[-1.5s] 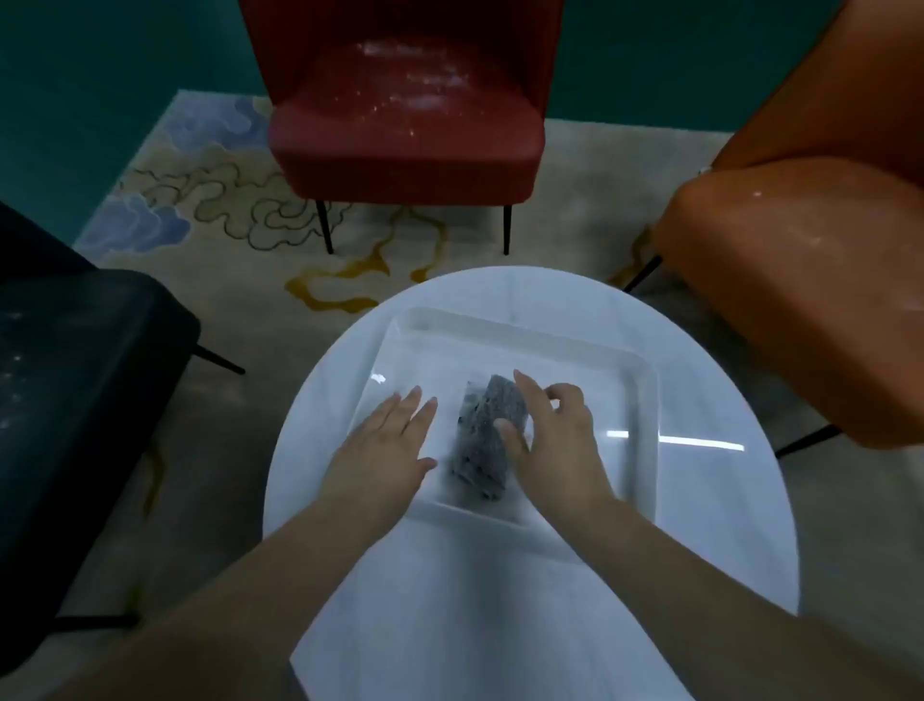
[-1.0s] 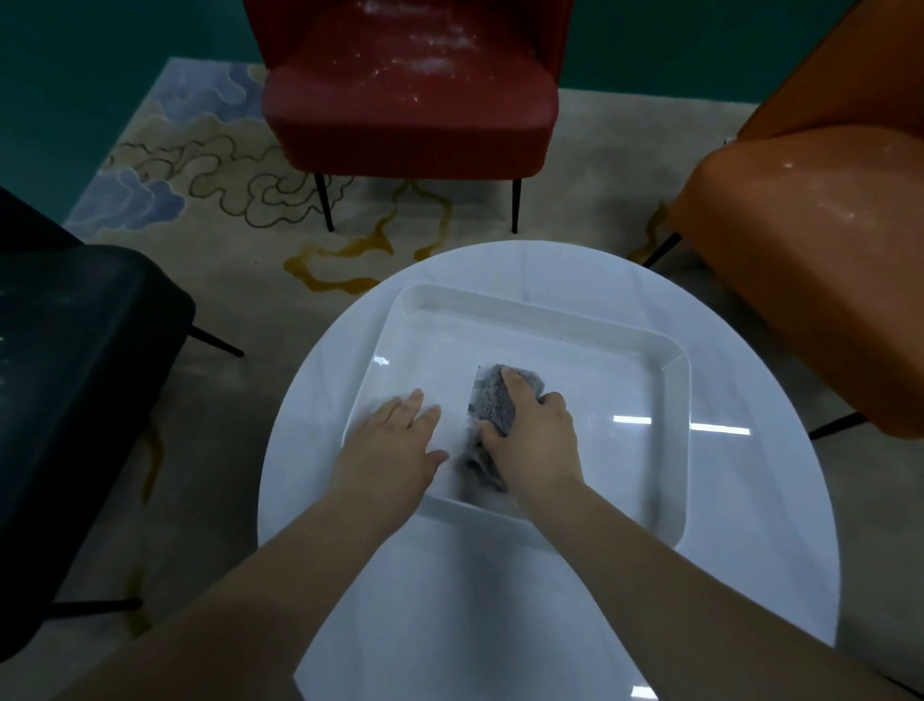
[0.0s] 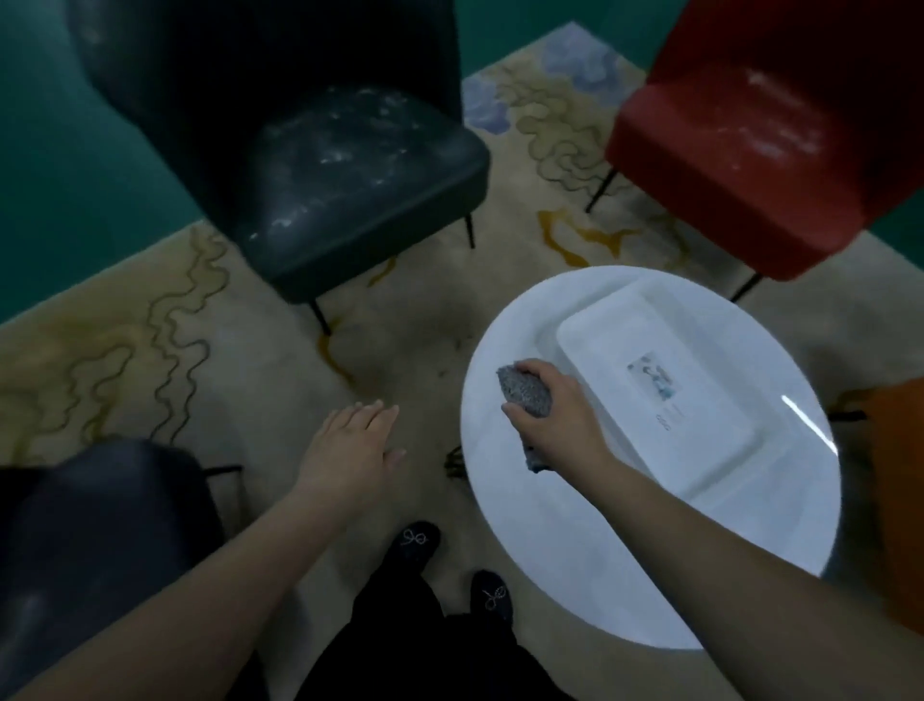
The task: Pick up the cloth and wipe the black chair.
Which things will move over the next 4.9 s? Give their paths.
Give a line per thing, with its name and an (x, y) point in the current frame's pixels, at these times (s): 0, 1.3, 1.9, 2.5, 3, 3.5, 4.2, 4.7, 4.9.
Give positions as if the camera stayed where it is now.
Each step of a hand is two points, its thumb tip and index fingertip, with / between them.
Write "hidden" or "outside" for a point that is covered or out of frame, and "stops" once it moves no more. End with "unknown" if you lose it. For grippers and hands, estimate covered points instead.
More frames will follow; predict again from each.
gray cloth: (528, 406) outside outside outside outside outside outside outside outside
left hand: (401, 443)/(393, 402) outside outside outside outside outside outside outside outside
right hand: (507, 403)/(511, 372) outside outside outside outside outside outside outside outside

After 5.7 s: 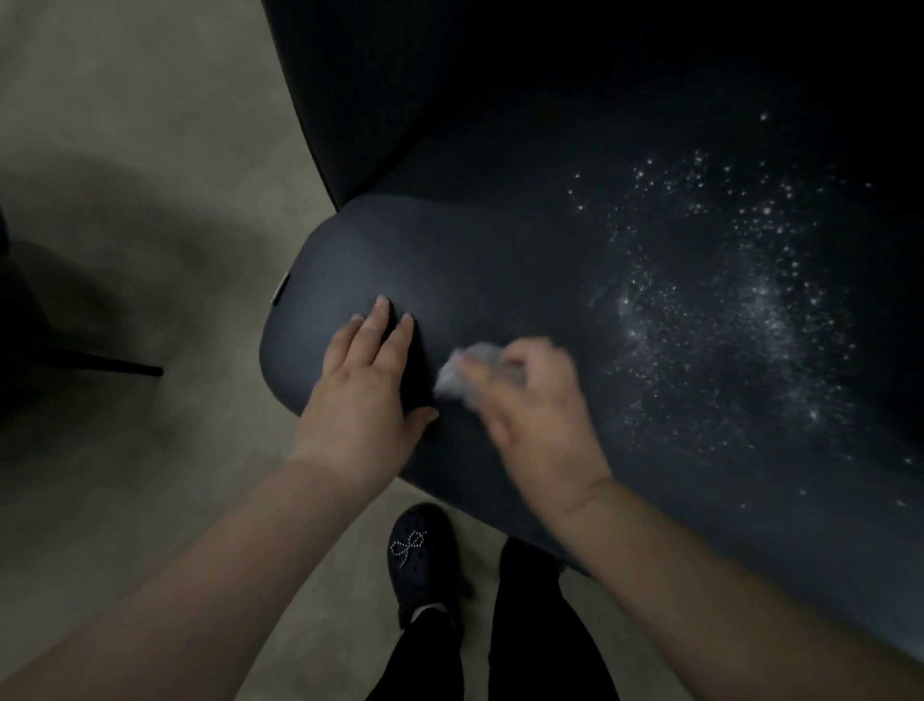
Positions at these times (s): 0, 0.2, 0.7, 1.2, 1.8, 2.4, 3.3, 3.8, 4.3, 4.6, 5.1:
gray cloth: (466, 374) (547, 365) (626, 292) (586, 264) (571, 161) (683, 169) (677, 175) (677, 125) (694, 50) (644, 58) (730, 82)
left hand: (433, 405)/(407, 301) (428, 409)/(412, 314) (494, 370)/(466, 264) (529, 327)/(498, 218) (565, 279)/(522, 171) (606, 244)/(570, 135) (644, 222)/(620, 99) (653, 214)/(635, 87) (651, 207)/(631, 80) (646, 209)/(627, 83) (652, 201)/(635, 78)
right hand: (464, 390)/(456, 360) (532, 384)/(542, 354) (630, 313)/(634, 263) (602, 281)/(592, 236) (587, 169)/(586, 125) (685, 180)/(695, 144) (673, 197)/(672, 164) (672, 136)/(680, 123) (706, 64)/(707, 28) (627, 73)/(636, 67) (743, 89)/(733, 63)

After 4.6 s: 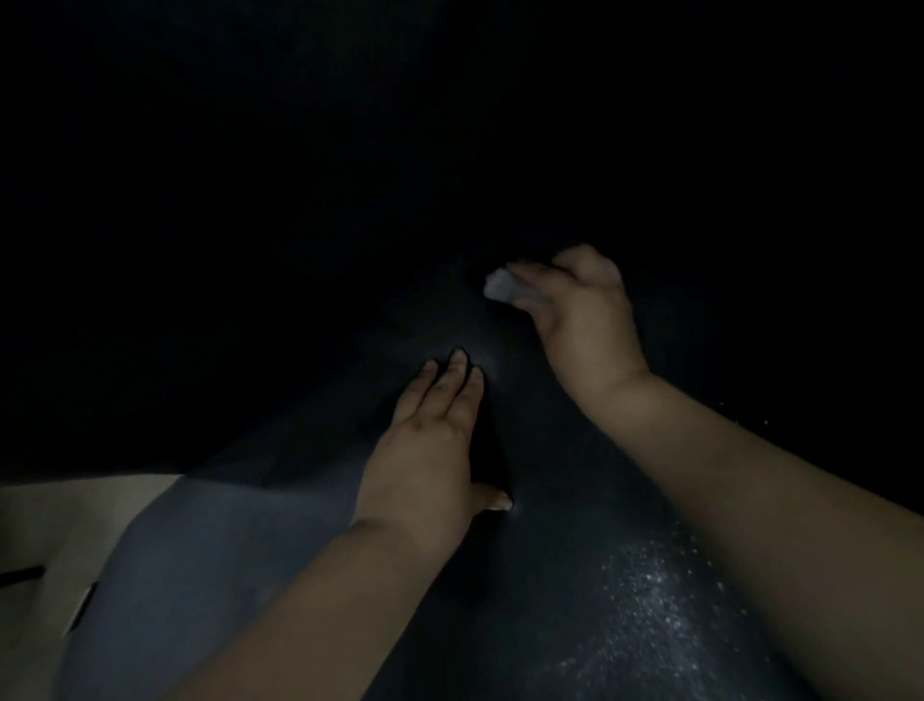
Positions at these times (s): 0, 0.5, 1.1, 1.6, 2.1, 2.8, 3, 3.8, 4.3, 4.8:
gray cloth: (510, 289) (599, 324) (653, 417) (740, 401) (754, 403) (702, 440) (610, 485) (580, 587) (596, 624) (623, 613)
left hand: (518, 478)/(481, 340) (520, 478)/(486, 343) (612, 497)/(605, 374) (599, 500)/(610, 373) (599, 501)/(608, 375) (532, 554)/(539, 442) (536, 572)/(544, 459) (506, 646)/(516, 528) (490, 678)/(500, 556) outside/(455, 613)
right hand: (492, 307)/(505, 294) (613, 334)/(599, 304) (657, 432)/(661, 395) (754, 414)/(756, 381) (746, 417)/(746, 390) (702, 455)/(704, 467) (610, 507)/(614, 514) (577, 614)/(570, 578) (624, 646)/(604, 591) (636, 634)/(642, 583)

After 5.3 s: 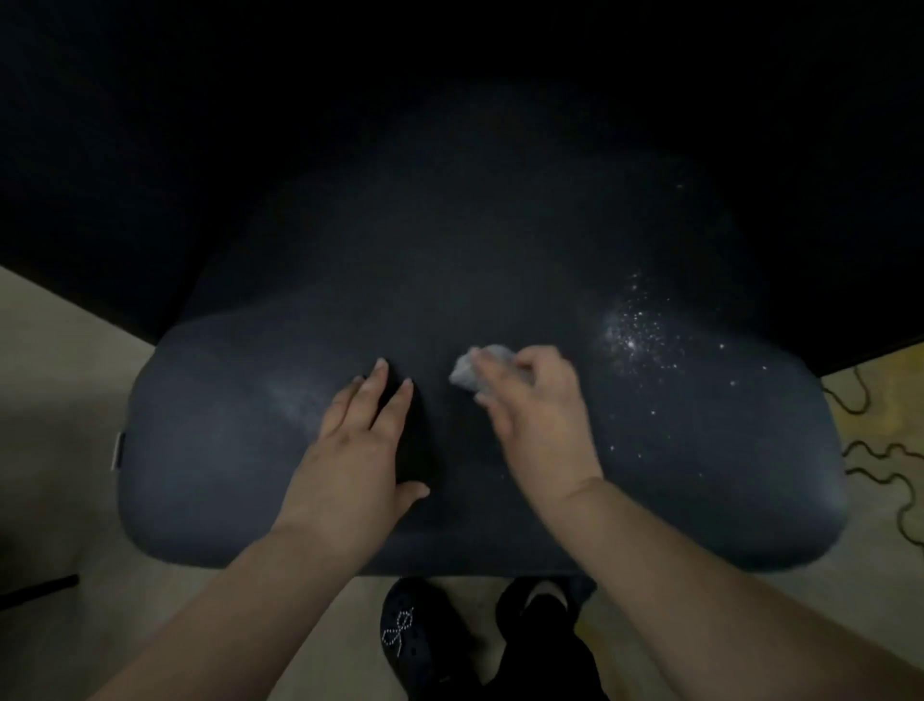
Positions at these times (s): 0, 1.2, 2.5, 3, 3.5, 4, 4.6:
gray cloth: (478, 371) (628, 380) (631, 370) (645, 313) (633, 323) (590, 319) (619, 232)
left hand: (437, 465)/(408, 354) (488, 462)/(471, 367) (522, 376)/(495, 300) (524, 376)/(497, 300) (511, 364)/(501, 292) (538, 349)/(519, 273) (579, 325)/(560, 236)
right hand: (487, 394)/(473, 349) (641, 408)/(646, 361) (638, 391)/(639, 347) (653, 328)/(654, 290) (642, 347)/(642, 301) (601, 338)/(591, 294) (626, 242)/(618, 211)

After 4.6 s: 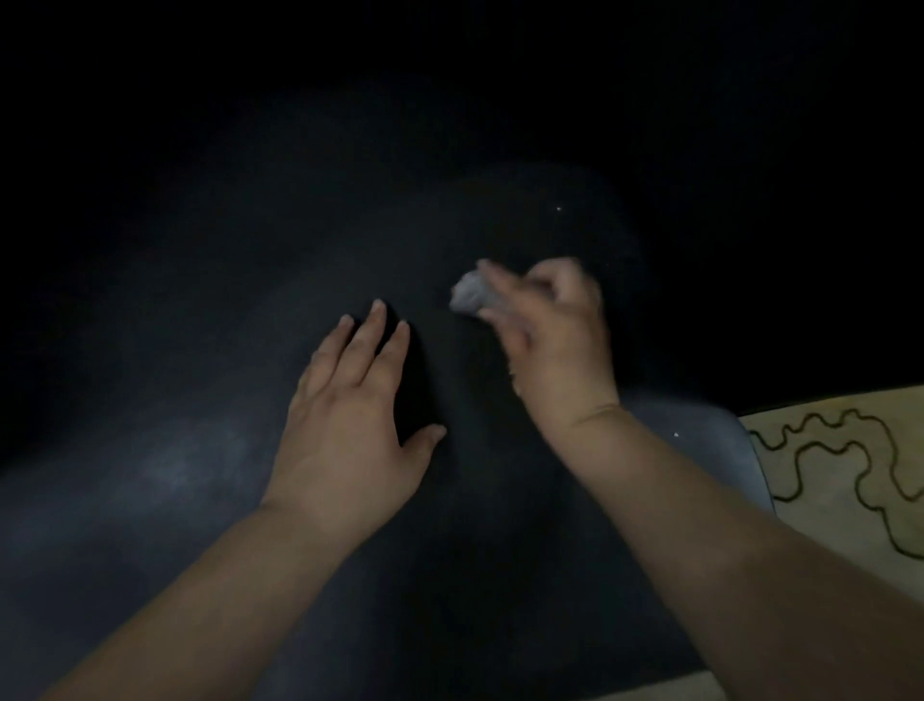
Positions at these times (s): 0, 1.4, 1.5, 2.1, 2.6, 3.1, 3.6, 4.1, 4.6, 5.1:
gray cloth: (478, 295) (717, 441) (666, 457) (656, 474) (794, 500) (773, 471) (790, 392) (755, 428) (664, 298) (563, 178)
left hand: (441, 426)/(402, 313) (490, 435)/(464, 329) (491, 435)/(462, 330) (621, 504)/(621, 387) (646, 518)/(645, 408) (640, 510)/(640, 398) (593, 497)/(588, 388) (594, 497)/(591, 387) (517, 389)/(497, 292) (474, 334)/(429, 223)
right hand: (491, 304)/(470, 272) (712, 447)/(726, 407) (667, 475)/(677, 435) (660, 492)/(673, 443) (807, 498)/(820, 485) (776, 469)/(795, 434) (801, 411)/(850, 367) (756, 432)/(790, 394) (660, 308)/(697, 258) (570, 185)/(573, 159)

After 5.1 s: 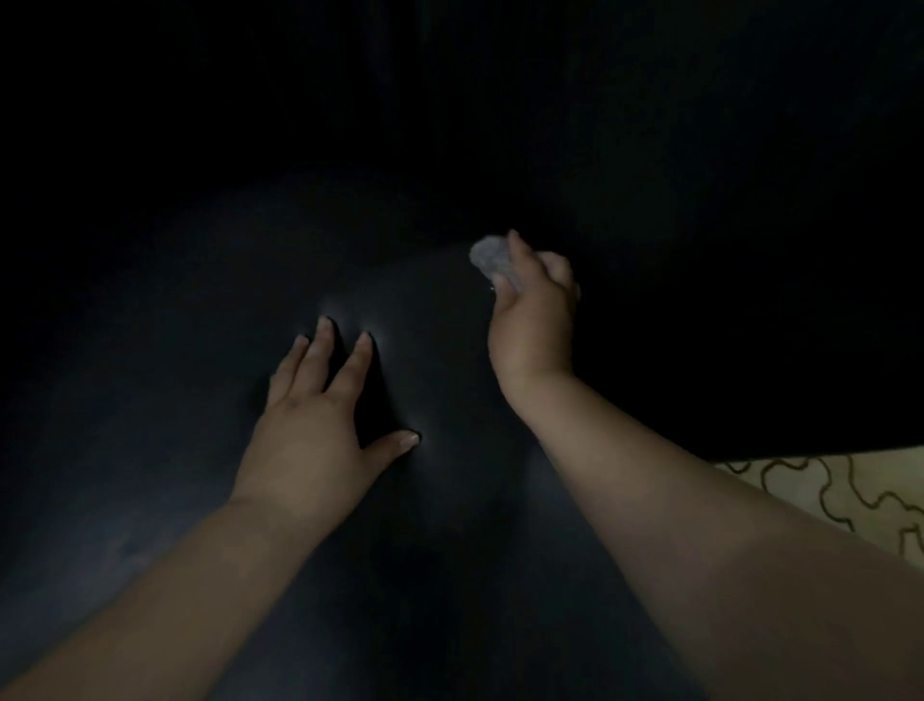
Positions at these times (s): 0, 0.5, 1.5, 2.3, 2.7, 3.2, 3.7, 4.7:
gray cloth: (495, 260) (524, 283) hidden hidden hidden hidden hidden hidden
right hand: (502, 267)/(503, 241) (538, 309)/(535, 265) unknown

